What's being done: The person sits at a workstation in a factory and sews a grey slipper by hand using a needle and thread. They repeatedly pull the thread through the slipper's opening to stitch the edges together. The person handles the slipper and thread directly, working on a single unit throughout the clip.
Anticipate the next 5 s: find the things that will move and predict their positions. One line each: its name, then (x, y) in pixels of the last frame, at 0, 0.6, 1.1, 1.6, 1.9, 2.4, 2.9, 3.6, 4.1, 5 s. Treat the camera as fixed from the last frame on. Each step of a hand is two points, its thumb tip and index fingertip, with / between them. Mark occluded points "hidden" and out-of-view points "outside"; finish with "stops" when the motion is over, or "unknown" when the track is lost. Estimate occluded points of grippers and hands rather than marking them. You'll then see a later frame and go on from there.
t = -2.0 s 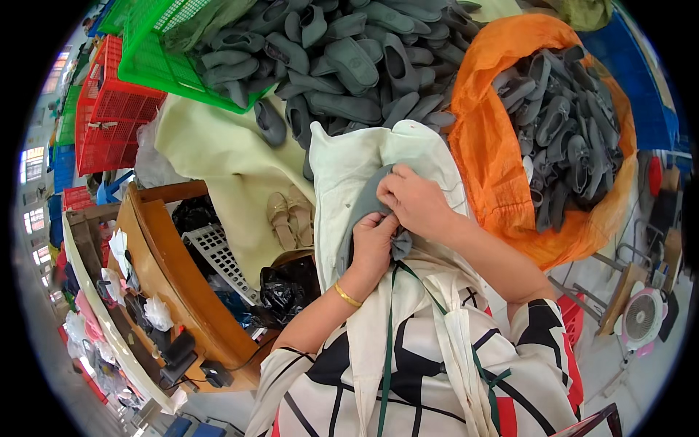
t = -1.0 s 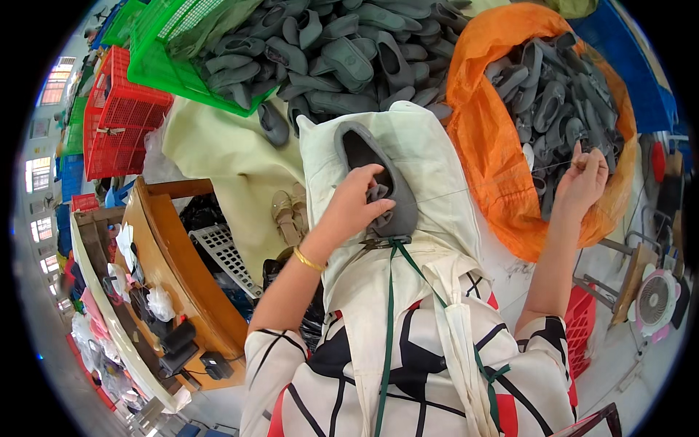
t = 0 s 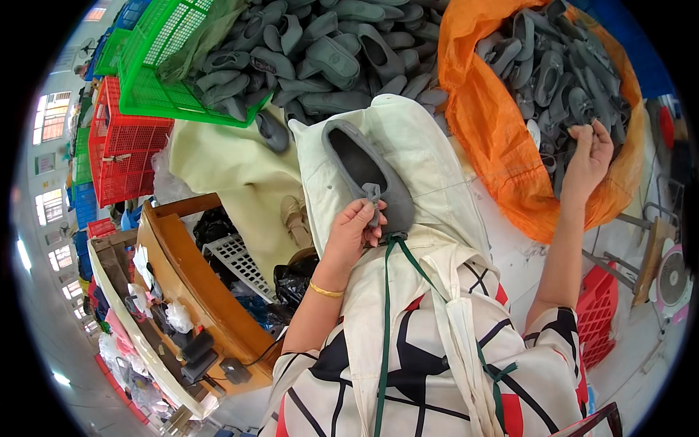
grey fabric bow: (371, 201) (371, 201) (372, 201) (383, 201) (387, 202) (389, 201) (392, 204) (380, 214) (373, 223) (389, 222)
sewing needle with thread: (579, 129) (382, 207) (382, 208) (389, 210) (392, 209) (395, 208) (385, 210) (372, 213) (368, 200) (381, 211)
left hand: (369, 204)/(381, 205) (365, 207)/(377, 204) (365, 206)/(377, 204) (376, 213)/(378, 209) (384, 212)/(384, 208) (384, 210)/(385, 207) (389, 213)/(389, 212) (378, 215)/(379, 214) (384, 223)/(383, 218) (383, 228)/(382, 218)
right hand: (587, 127)/(587, 123) (396, 211)/(389, 207) (395, 211)/(388, 207) (397, 214)/(392, 213) (397, 214)/(396, 216) (401, 213)/(395, 213) (393, 211)/(389, 197) (379, 199)/(383, 196) (368, 204)/(376, 202) (539, 122)/(536, 113)

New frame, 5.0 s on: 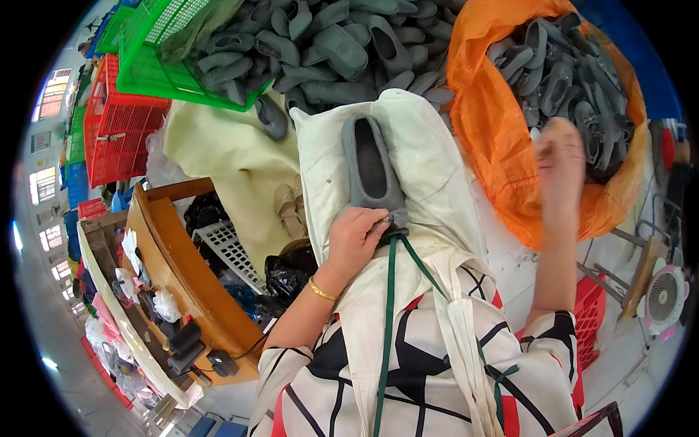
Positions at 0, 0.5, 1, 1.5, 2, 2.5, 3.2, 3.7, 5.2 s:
sewing needle with thread: (384, 209) (388, 214) (387, 213) (385, 214) (384, 213) (379, 217) (367, 187) (360, 214) (388, 220)
right hand: (554, 135)/(550, 126) (403, 216)/(398, 212) (402, 216)/(397, 213) (395, 213)/(393, 211) (395, 214)/(391, 210) (384, 213)/(386, 206) (362, 182)/(368, 188) (365, 207)/(372, 203) (403, 226)/(395, 221)

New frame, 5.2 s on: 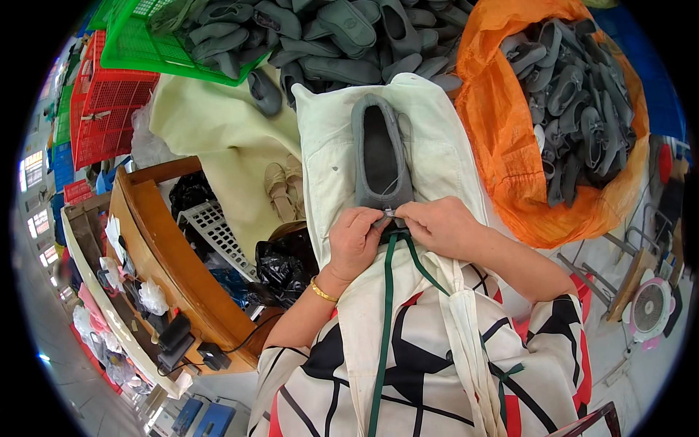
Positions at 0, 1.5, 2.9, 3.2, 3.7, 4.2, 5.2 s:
grey slipper: (380, 156) (379, 153) (378, 155) (377, 154) (377, 156) (374, 132) (373, 169)
grey fabric bow: (389, 214) (385, 222) (387, 214) (386, 212) (389, 211) (366, 194) (364, 128)
sewing needle with thread: (394, 214) hidden (381, 189) (384, 173) (389, 161) (399, 156) (373, 109)
left hand: (383, 222)/(380, 215) (382, 225)/(383, 215) (379, 221)/(380, 211) (379, 219)/(379, 211) (381, 220)/(364, 208) (353, 196)/(331, 186) (352, 144)/(332, 142)
right hand: (411, 221)/(402, 216) (388, 209)/(390, 204) (403, 204)/(396, 195) (393, 190)/(404, 190) (387, 164)/(400, 170) (401, 157)/(409, 162) (380, 117)/(380, 102)

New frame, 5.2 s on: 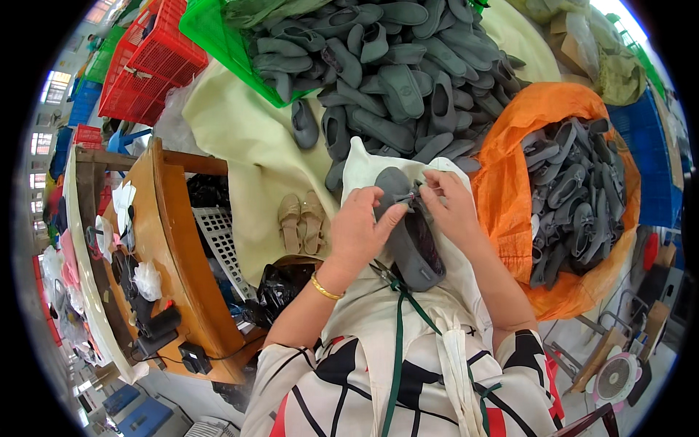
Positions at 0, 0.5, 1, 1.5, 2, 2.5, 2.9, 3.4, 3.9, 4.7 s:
grey slipper: (410, 232) (386, 243) (381, 244) (381, 242) (384, 242) (390, 239) (395, 243) (391, 242) (384, 241) (384, 246)
grey fabric bow: (411, 197) (373, 231) (375, 231) (375, 226) (370, 218) (373, 215) (370, 211) (361, 222) stops
sewing needle with thread: (421, 182) (380, 204) (387, 202) (393, 201) (400, 199) (415, 215) (527, 250) (414, 238) (381, 228) (378, 227)
left hand: (402, 208)/(382, 200) (369, 241)/(359, 235) (373, 242)/(365, 230) (366, 229)/(364, 230) (363, 221)/(362, 230) (366, 223)/(361, 216) (386, 218)/(360, 221) (369, 223)/(364, 222) stops
right hand: (425, 191)/(427, 178) (382, 237)/(379, 222) (383, 236)/(384, 223) (392, 242)/(403, 235) (420, 182)/(417, 205) (430, 214)/(425, 225) (537, 241)/(533, 239) (420, 237)/(420, 227) (393, 235)/(392, 231) (387, 232)/(387, 230)

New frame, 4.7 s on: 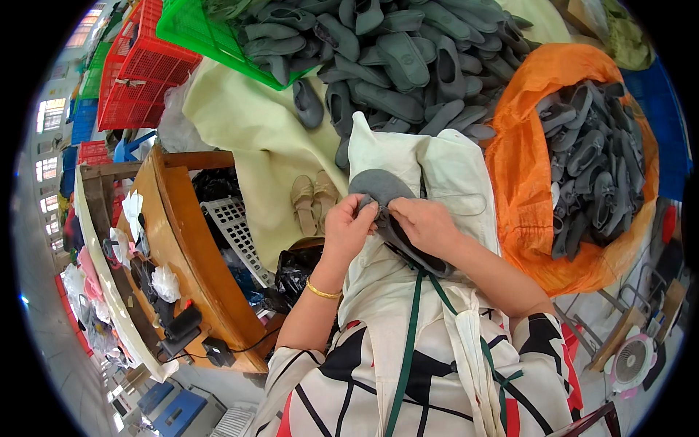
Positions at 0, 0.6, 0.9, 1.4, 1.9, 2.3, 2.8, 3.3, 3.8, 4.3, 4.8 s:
grey slipper: (395, 227) (405, 227) (402, 228) (398, 233) (401, 233) (407, 222) (406, 222) (407, 229) (412, 216) (416, 252) (412, 258)
grey fabric bow: (371, 204) (375, 204) (372, 203) (373, 200) (368, 202) (377, 197) (377, 195) (380, 197) (397, 205) (414, 214) (430, 222)
sewing needle with thread: (388, 209) (387, 205) (384, 204) (375, 200) (366, 195) (525, 143) (416, 172) (382, 168) (442, 206) (445, 265) (496, 253)
left hand: (374, 204)/(375, 206) (372, 203)/(375, 206) (370, 202)/(374, 205) (370, 199)/(375, 202) (373, 200)/(377, 201) (377, 197)/(377, 202) (376, 202)/(371, 189) (388, 204)/(372, 186) (409, 185)/(419, 170) (424, 214)/(440, 207) (419, 230)/(432, 214)
right hand: (398, 214)/(397, 211) (403, 212)/(400, 208) (398, 211)/(394, 207) (391, 204)/(388, 189) (370, 183)/(376, 184) (550, 127)/(552, 136) (431, 184)/(422, 172) (394, 154)/(384, 174) (479, 196)/(466, 219) (457, 265)/(452, 280) (491, 257)/(496, 251)

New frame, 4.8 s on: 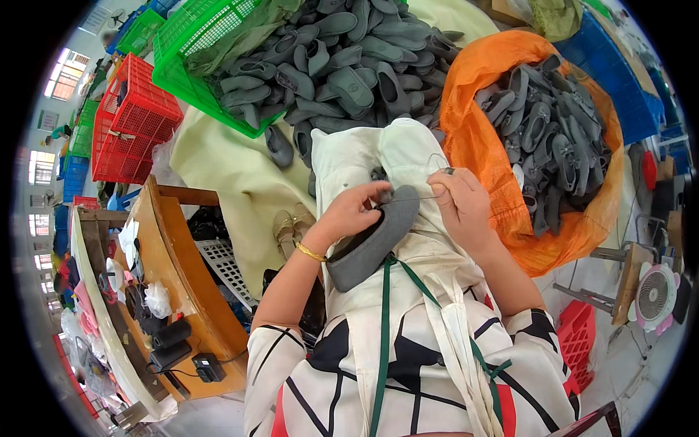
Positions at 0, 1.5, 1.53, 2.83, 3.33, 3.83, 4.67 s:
grey slipper: (377, 236) (378, 230) (378, 230) (380, 224) stops
sewing needle with thread: (434, 186) (389, 200) (389, 200) (385, 193) (425, 177) (507, 183) hidden
left hand: (377, 208)/(386, 192) (380, 195)/(379, 204) (380, 196)/(379, 205) (380, 200)/(376, 205) (376, 202)/(375, 206) (382, 200)/(379, 194) (378, 195)/(376, 193)
right hand: (430, 190)/(434, 184) (397, 201)/(396, 199) (397, 200)/(396, 199) (402, 201)/(399, 194) (434, 163)/(433, 166) (519, 174)/(517, 181) (499, 179)/(501, 172)

